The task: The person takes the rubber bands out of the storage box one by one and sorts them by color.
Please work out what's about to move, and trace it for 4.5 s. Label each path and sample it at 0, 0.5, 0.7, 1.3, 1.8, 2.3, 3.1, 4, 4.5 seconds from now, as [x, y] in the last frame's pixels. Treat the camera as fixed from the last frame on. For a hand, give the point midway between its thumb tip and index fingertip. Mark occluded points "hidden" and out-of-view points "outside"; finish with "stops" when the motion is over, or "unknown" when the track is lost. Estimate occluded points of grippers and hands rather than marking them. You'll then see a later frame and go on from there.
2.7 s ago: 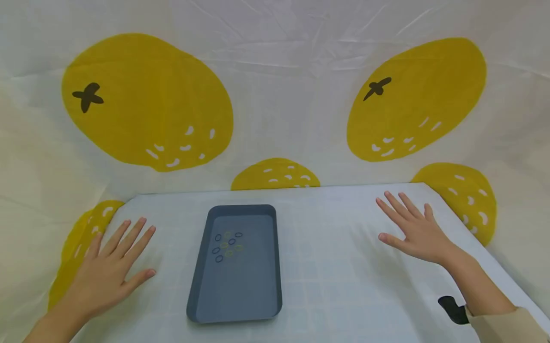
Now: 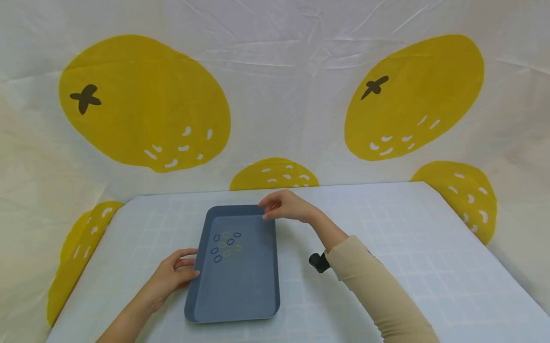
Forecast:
blue rubber band: [237, 234] [237, 234] [237, 234] [237, 234] [236, 234] [236, 234] [236, 230] [235, 223] [238, 218]
right hand: [259, 214] [240, 221] [237, 222] [232, 228] [234, 236] [236, 238] [236, 229] [235, 224] [237, 218]

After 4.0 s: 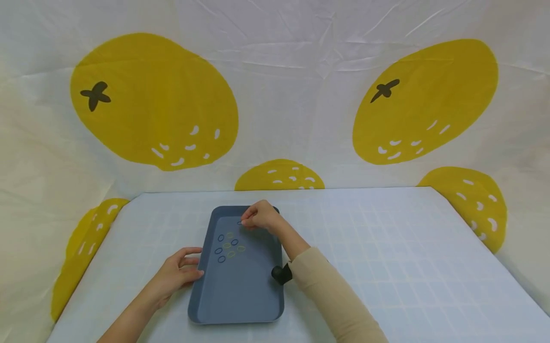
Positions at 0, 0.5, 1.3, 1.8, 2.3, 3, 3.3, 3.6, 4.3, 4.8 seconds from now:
blue rubber band: [241, 224] [243, 219] [256, 217] [270, 217] [282, 224] [291, 229] [291, 231] stops
right hand: [240, 224] [243, 219] [256, 217] [272, 217] [284, 225] [293, 232] [292, 234] [292, 235] [296, 233] [288, 221]

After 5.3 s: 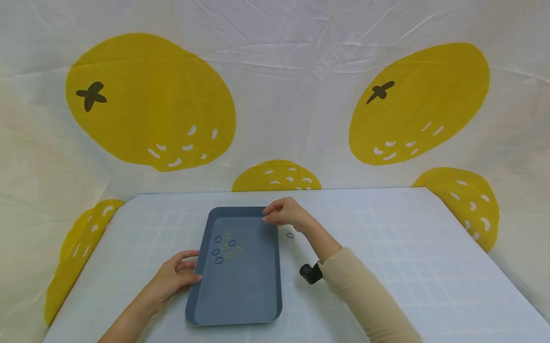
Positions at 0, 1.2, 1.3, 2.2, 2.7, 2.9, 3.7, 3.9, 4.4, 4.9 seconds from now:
yellow rubber band: [239, 250] [239, 250] [239, 250] [238, 250] [237, 251] [236, 248] [237, 239] [241, 233] [258, 227] [279, 229]
right hand: [262, 219] [229, 237] [229, 241] [239, 255] [238, 255] [238, 253] [236, 238] [241, 233] [259, 229] [280, 232]

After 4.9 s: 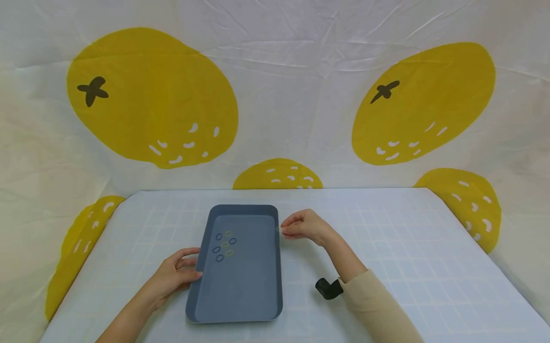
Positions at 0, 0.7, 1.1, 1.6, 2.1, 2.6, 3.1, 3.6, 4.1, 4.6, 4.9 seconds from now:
yellow rubber band: [280, 228] [290, 244] [291, 247] stops
right hand: [282, 231] [293, 248] [293, 251] [292, 253] [295, 252] [294, 243] [286, 233] [273, 227] [258, 225] [239, 229] [232, 234]

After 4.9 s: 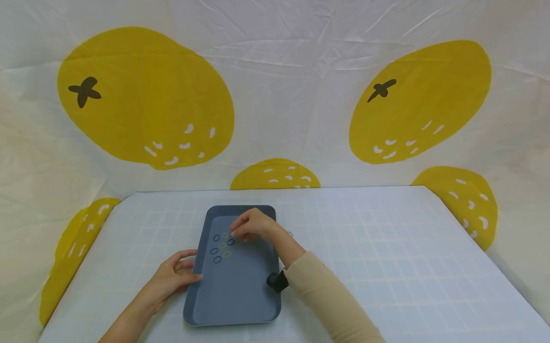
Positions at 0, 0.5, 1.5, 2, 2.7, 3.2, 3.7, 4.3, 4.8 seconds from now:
blue rubber band: [230, 242] [230, 242] [230, 244] [230, 242] [231, 234] [233, 228] [248, 223] [261, 221] [271, 219]
right hand: [230, 235] [228, 241] [230, 248] [231, 248] [230, 235] [232, 229] [248, 225] [262, 222] [272, 220]

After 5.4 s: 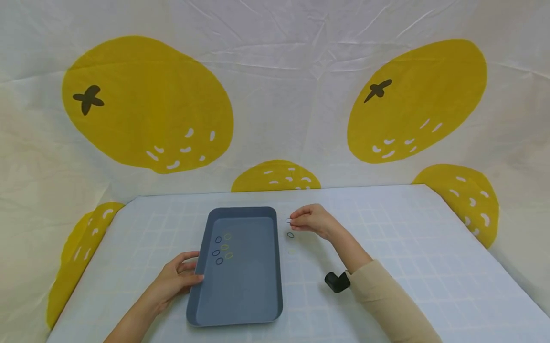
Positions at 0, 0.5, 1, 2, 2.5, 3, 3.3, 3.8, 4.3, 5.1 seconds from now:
blue rubber band: [288, 220] [296, 226] [298, 232] [300, 235] [300, 234] [300, 234] [300, 234] [300, 234] [300, 234] hidden
right hand: [290, 222] [299, 228] [300, 233] [304, 233] [302, 225] [297, 218] [292, 216] [282, 214] [264, 216] [242, 224]

